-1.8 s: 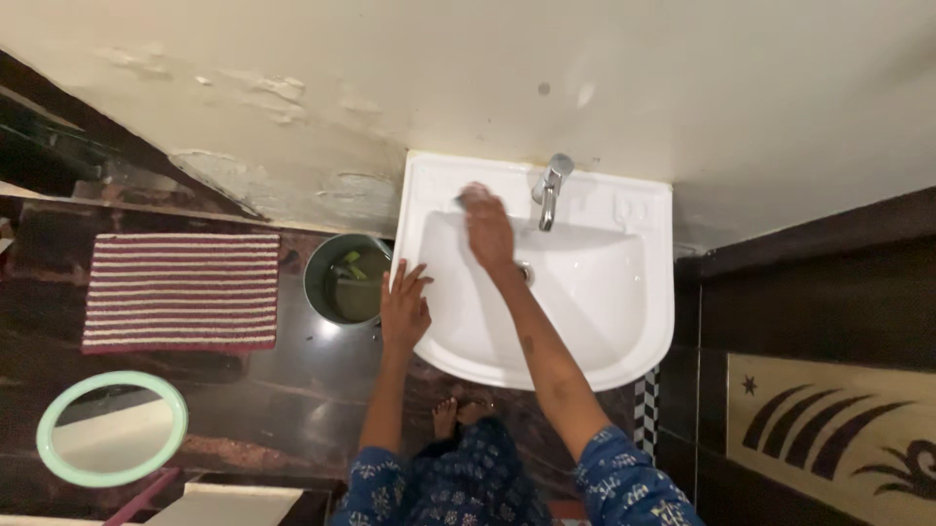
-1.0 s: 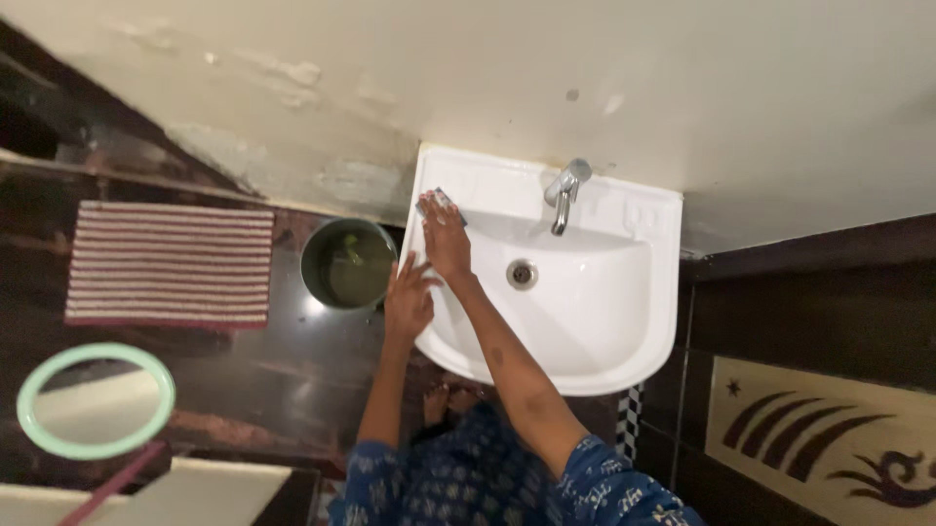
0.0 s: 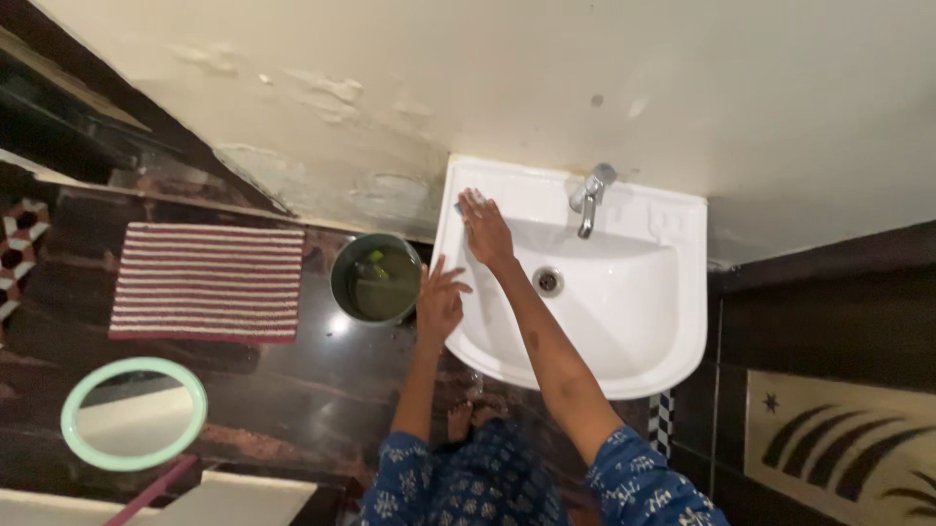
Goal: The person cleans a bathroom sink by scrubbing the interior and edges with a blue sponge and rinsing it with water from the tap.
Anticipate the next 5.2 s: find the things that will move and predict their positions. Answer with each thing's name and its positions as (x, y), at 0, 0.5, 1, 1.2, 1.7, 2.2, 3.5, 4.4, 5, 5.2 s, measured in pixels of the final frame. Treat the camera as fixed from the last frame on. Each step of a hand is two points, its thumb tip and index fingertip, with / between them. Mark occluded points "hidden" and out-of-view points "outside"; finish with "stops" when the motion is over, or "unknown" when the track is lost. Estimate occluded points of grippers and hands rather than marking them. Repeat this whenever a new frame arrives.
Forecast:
blue soapy sponge: (468, 203) (465, 180) (465, 204) (461, 176) (460, 203) (467, 177) (463, 201) (467, 210) (469, 174) (469, 190)
left hand: (455, 296)/(466, 294) (454, 295)/(466, 295) (460, 292)/(442, 249) (459, 288)/(443, 243) (462, 285)/(445, 240) (463, 278)/(448, 232) (466, 279)/(434, 231) (467, 264)/(439, 217) (467, 264)/(437, 228) (466, 264)/(435, 226)
right hand: (466, 219)/(461, 193) (456, 196)/(459, 170) (460, 221)/(457, 199) (453, 192)/(455, 167) (459, 224)/(457, 195) (459, 195)/(461, 166) (454, 223)/(462, 197) (466, 231)/(462, 204) (462, 193)/(463, 163) (468, 209)/(462, 183)

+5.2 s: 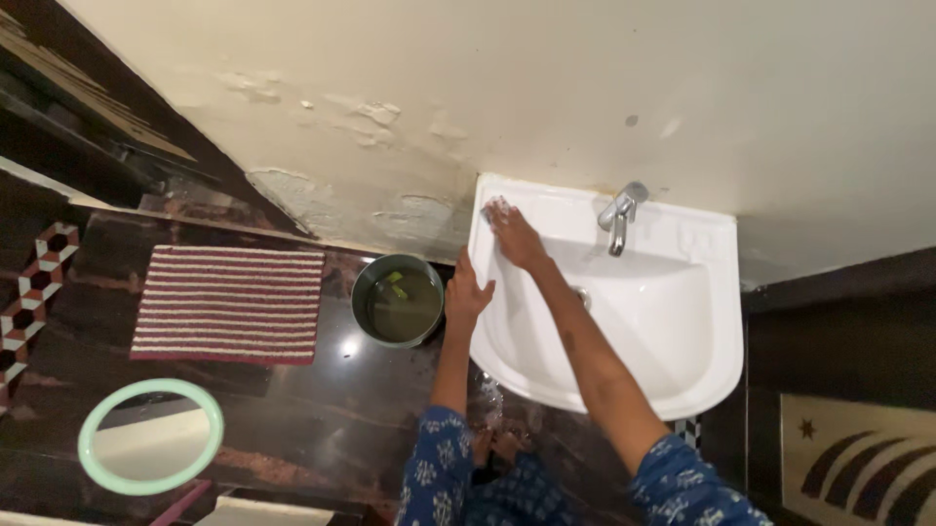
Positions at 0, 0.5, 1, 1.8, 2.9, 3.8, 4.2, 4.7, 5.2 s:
blue soapy sponge: (496, 210) (504, 198) (496, 230) (498, 220) (486, 222) (491, 214) (487, 192) (488, 206) (482, 219)
left hand: (493, 284)/(463, 246) (491, 287)/(461, 252) (494, 285)/(465, 253) (502, 285)/(462, 257) (500, 275)/(463, 250) (501, 274)/(460, 248) (502, 270)/(458, 244) stops
right hand: (495, 230)/(489, 204) (504, 213)/(502, 197) (496, 247)/(484, 231) (496, 234)/(487, 224) (500, 224)/(486, 214) (502, 215)/(496, 214) (495, 187)/(492, 192) (499, 200)/(492, 202) (498, 223)/(488, 217)

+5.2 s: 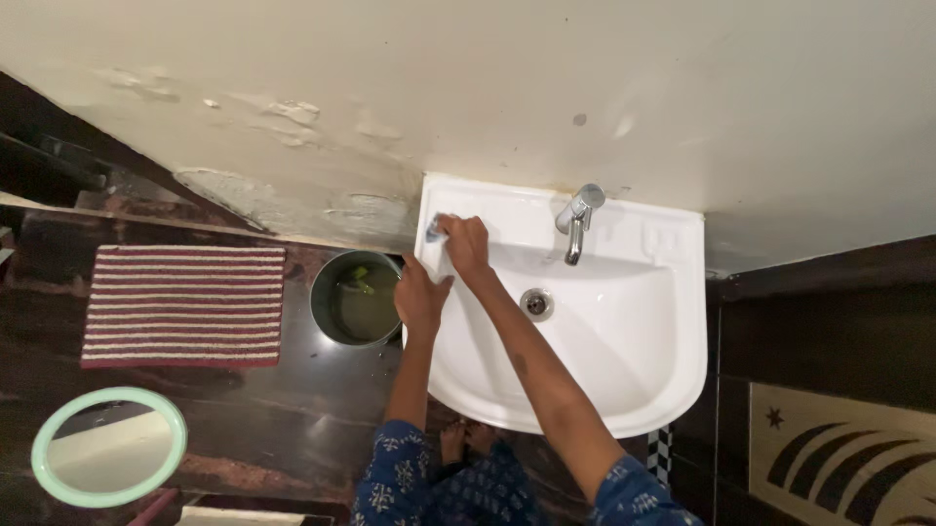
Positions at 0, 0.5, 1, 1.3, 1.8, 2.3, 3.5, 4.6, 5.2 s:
blue soapy sponge: (436, 229) (456, 210) (468, 205) (480, 230) (495, 213) (555, 222) (554, 214) (541, 225) (457, 204)
left hand: (454, 278)/(410, 256) (462, 287)/(415, 264) (458, 279)/(415, 263) (463, 280)/(417, 264) (463, 278)/(420, 266) (467, 278)/(423, 261) (456, 306)/(418, 272) (451, 312)/(416, 285) (453, 307)/(418, 274)
right hand: (453, 233)/(442, 227) (472, 215)/(457, 208) (473, 205)/(470, 204) (501, 234)/(485, 224) (511, 230)/(492, 219) (535, 234)/(555, 215) (514, 217)/(552, 198) (528, 237)/(535, 214) (448, 225)/(442, 191)

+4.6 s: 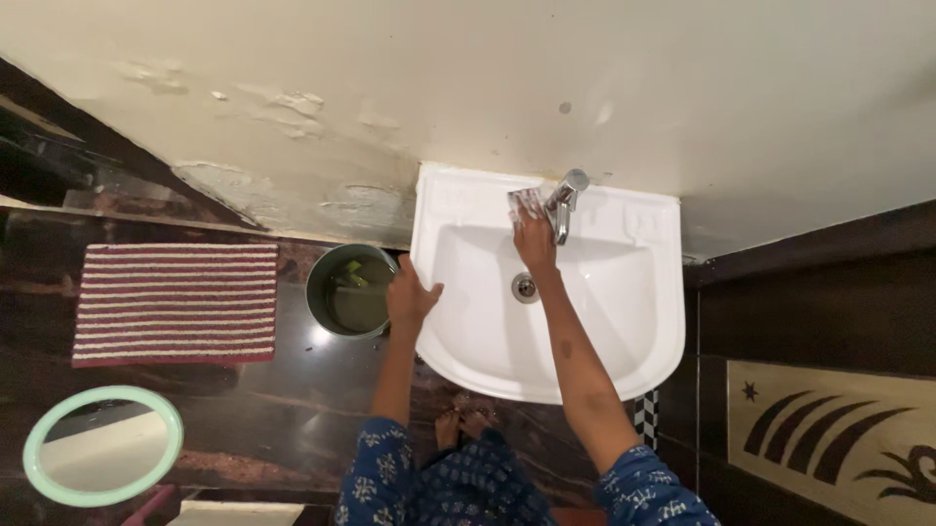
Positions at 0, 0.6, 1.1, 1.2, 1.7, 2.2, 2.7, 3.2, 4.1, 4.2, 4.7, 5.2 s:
blue soapy sponge: (525, 203) (445, 184) (516, 209) (530, 210) (438, 178) (502, 213) (586, 219) (661, 211) (615, 199) (579, 199) (666, 230) (641, 206)
left hand: (442, 286)/(409, 261) (444, 280)/(410, 249) (440, 279)/(406, 249) (440, 280)/(406, 251) (447, 272)/(408, 248) (444, 277)/(406, 233) (500, 256)/(506, 224) (513, 232)/(511, 225) (507, 240)/(506, 229) (506, 240)/(507, 227) (508, 232)/(504, 219) (512, 240)/(508, 226)
right hand: (513, 215)/(519, 193) (437, 204)/(431, 171) (515, 229)/(510, 208) (531, 233)/(527, 210) (438, 200)/(431, 168) (511, 239)/(494, 213) (577, 245)/(577, 213) (642, 237)/(655, 208) (580, 205)/(608, 186) (557, 218)/(577, 190) (641, 244)/(661, 220) (619, 216)/(637, 195)

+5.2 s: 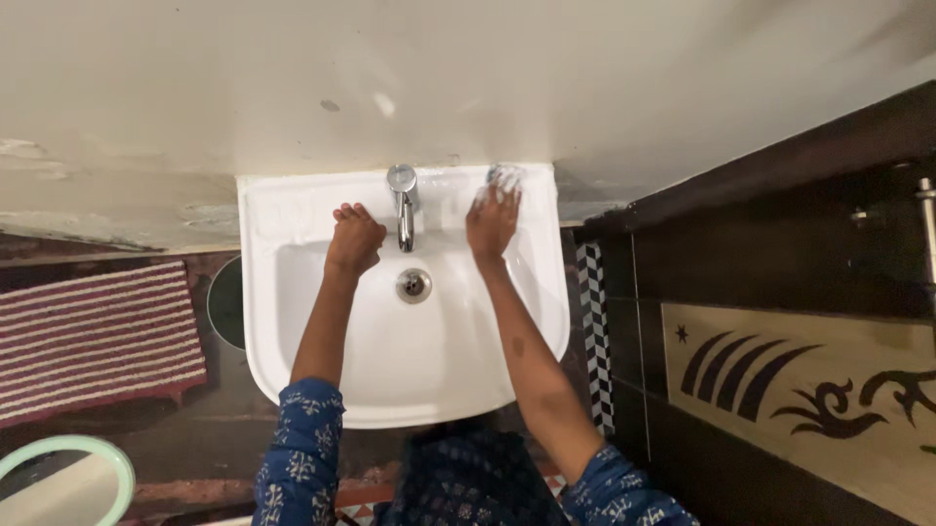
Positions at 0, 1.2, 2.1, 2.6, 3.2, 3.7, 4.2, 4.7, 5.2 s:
blue soapy sponge: (503, 181) (543, 170) (496, 210) (471, 177) (472, 212) (494, 175) (433, 206) (520, 205) (436, 210)
left hand: (373, 245)/(367, 230) (364, 238)/(361, 228) (364, 237)/(364, 226) (361, 243)/(363, 230) (374, 243)/(373, 226) (368, 240)/(366, 225) (371, 249)/(368, 226) (312, 285)/(296, 252) (289, 294)/(259, 248)
right hand: (482, 196)/(497, 170) (513, 180)/(538, 155) (480, 231)/(488, 200) (454, 198)/(463, 169) (475, 243)/(464, 213) (469, 193)/(486, 167) (430, 237)/(424, 209) (489, 243)/(507, 198) (423, 241)/(431, 228)

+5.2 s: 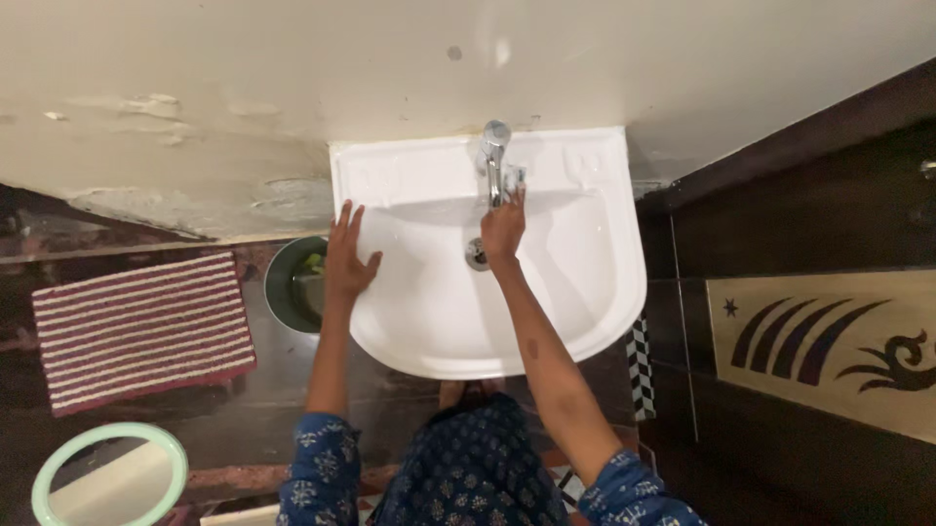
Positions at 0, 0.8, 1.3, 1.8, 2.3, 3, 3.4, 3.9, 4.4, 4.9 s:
blue soapy sponge: (509, 181) (439, 157) (365, 208) (458, 168) (358, 187) (509, 210) (597, 165) (514, 180) (601, 154) (496, 148)
left hand: (380, 254)/(360, 207) (381, 232)/(309, 194) (374, 243)/(315, 206) (379, 264)/(331, 243) (378, 257)/(335, 235) (383, 267)/(329, 225) (380, 252)/(320, 209) (387, 260)/(325, 217) (388, 274)/(335, 260) (386, 276)/(332, 259)
right hand: (496, 212)/(503, 199) (415, 179)/(428, 153) (369, 241)/(358, 210) (441, 191)/(450, 165) (354, 213)/(347, 182) (503, 225)/(504, 197) (572, 178)/(591, 169) (517, 218)/(511, 190) (578, 164)/(600, 149) (498, 128)/(476, 141)

